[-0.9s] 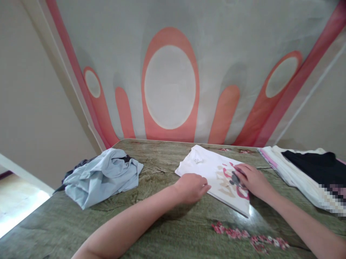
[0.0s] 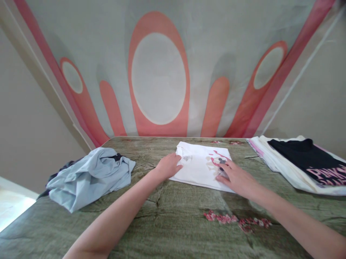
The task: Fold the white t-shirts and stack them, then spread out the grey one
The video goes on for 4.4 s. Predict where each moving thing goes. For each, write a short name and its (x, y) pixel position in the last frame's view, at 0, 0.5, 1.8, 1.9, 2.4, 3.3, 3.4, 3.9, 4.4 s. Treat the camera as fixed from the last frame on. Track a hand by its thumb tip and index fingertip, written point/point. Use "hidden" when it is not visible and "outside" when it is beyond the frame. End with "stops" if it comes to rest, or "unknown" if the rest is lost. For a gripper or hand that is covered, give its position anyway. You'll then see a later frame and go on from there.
white t-shirt with cartoon print: (203, 165) (201, 184) (205, 195) (206, 196) (206, 196) (205, 177) (203, 174) (200, 177) (200, 182)
left hand: (181, 167)/(180, 161) (190, 176)/(191, 170) (164, 218)/(186, 207) (165, 223)/(187, 211) (172, 217)/(192, 206) (184, 136)/(183, 137) unknown
right hand: (218, 176)/(217, 165) (227, 163)/(223, 160) (260, 225)/(235, 215) (261, 231)/(235, 221) (266, 233)/(239, 221) (240, 139)/(232, 138) (232, 122)/(228, 122) (208, 129)/(208, 129) (213, 148)/(212, 143)

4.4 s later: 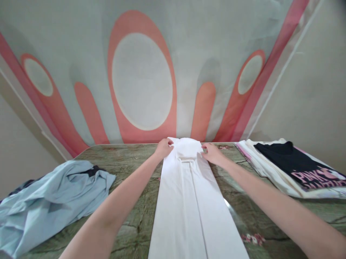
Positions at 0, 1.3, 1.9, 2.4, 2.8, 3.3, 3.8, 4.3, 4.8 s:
white t-shirt with cartoon print: (190, 194) (191, 201) (190, 200) (191, 202) (191, 201) (186, 195) (186, 193) stops
left hand: (173, 148)/(173, 144) (190, 160)/(190, 161) (191, 161)/(190, 160) (213, 174)/(212, 169) (220, 187)/(213, 167) (215, 182)/(208, 162) (214, 182)/(210, 165) (217, 205)/(218, 186) (221, 211)/(219, 188)
right hand: (202, 156)/(201, 150) (216, 244)/(209, 246) (210, 243)/(204, 245) (208, 245)/(198, 245) (218, 177)/(212, 173) (208, 157)/(200, 155) (210, 155)/(200, 151) (210, 155)/(200, 153) (196, 164)/(194, 155)

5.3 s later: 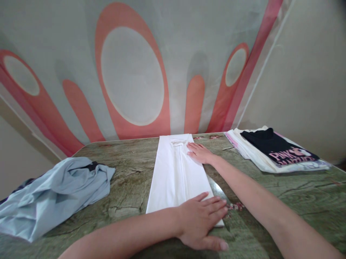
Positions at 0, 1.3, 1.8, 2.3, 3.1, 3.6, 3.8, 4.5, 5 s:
white t-shirt with cartoon print: (181, 178) (186, 180) (186, 177) (186, 178) (186, 176) (187, 175) stops
left hand: (231, 252)/(231, 211) (196, 163)/(195, 166) (184, 150)/(185, 152) (182, 149)/(183, 150) (185, 152)/(185, 152) (183, 149)/(185, 150) (183, 149)/(184, 150) (182, 149)/(181, 149) (179, 150)/(182, 149)
right hand: (189, 153)/(187, 146) (194, 153)/(191, 151) (193, 153)/(190, 152) (192, 154)/(189, 154) (187, 153)/(188, 155) (188, 153)/(189, 155) (188, 153)/(188, 155) (189, 157)/(186, 155) (189, 158)/(185, 157)

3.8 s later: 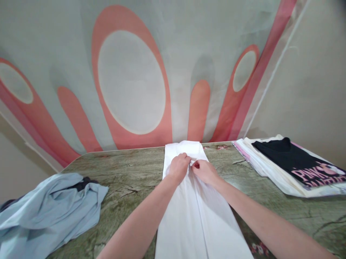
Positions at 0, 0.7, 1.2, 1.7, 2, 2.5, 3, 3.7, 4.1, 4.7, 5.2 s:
left hand: (188, 162)/(189, 162) (186, 162)/(186, 162) (183, 163)/(186, 162) (184, 163)/(183, 161) (184, 165)/(180, 160) (178, 164)/(177, 164) (174, 159)/(174, 160) (175, 158)/(175, 161) (175, 159)/(175, 162) stops
right hand: (193, 167)/(194, 169) (195, 173)/(191, 170) (195, 174)/(190, 172) (194, 176)/(190, 173) (195, 176)/(190, 174) (195, 172)/(189, 172) (181, 164)/(178, 167) (179, 163)/(174, 164) (188, 160)/(181, 160) (183, 165)/(180, 164) (185, 165)/(181, 164)

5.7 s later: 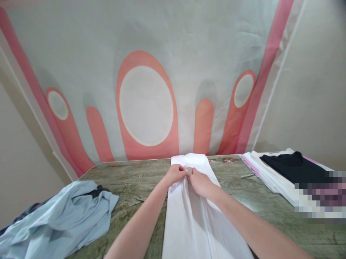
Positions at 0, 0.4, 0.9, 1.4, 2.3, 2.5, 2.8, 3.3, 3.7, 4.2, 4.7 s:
white t-shirt with cartoon print: (197, 205) (197, 206) (198, 207) (198, 208) (199, 207) (199, 208) (199, 208) (198, 206) (205, 206) (204, 205) (207, 208)
left hand: (185, 173)/(185, 176) (186, 175)/(186, 179) (187, 176)/(186, 171) (195, 180)/(196, 167) (191, 177)/(190, 167) (191, 177)/(190, 166) (190, 177)/(188, 164) (190, 179)/(192, 170) (205, 196)/(198, 180) (205, 201)/(197, 180) unknown
right hand: (194, 179)/(189, 179) (203, 181)/(195, 180) (209, 182)/(201, 182) (208, 178)/(206, 181) (203, 164)/(202, 166) (199, 171)/(198, 168) (203, 167)/(199, 168) (212, 168)/(207, 168) (214, 163)/(212, 162) (208, 167)/(209, 163) (209, 161)/(208, 160)

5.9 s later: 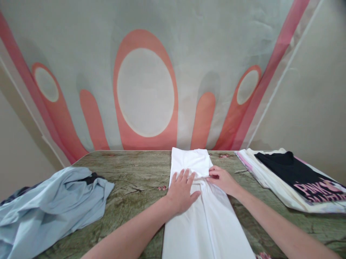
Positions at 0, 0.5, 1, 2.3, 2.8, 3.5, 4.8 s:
white t-shirt with cartoon print: (199, 201) (200, 202) (199, 201) (200, 198) (201, 199) (200, 194) (200, 199)
left hand: (201, 192)/(196, 173) (200, 192)/(196, 176) (197, 189)/(197, 177) (207, 189)/(208, 178) (206, 189)/(207, 181) (193, 164)/(195, 159) (180, 156)/(179, 151)
right hand: (208, 179)/(209, 182) (216, 178)/(211, 182) (204, 184)/(198, 175) (212, 158)/(208, 156) (211, 154)/(208, 153) (211, 157)/(207, 156) (195, 163)/(198, 155)

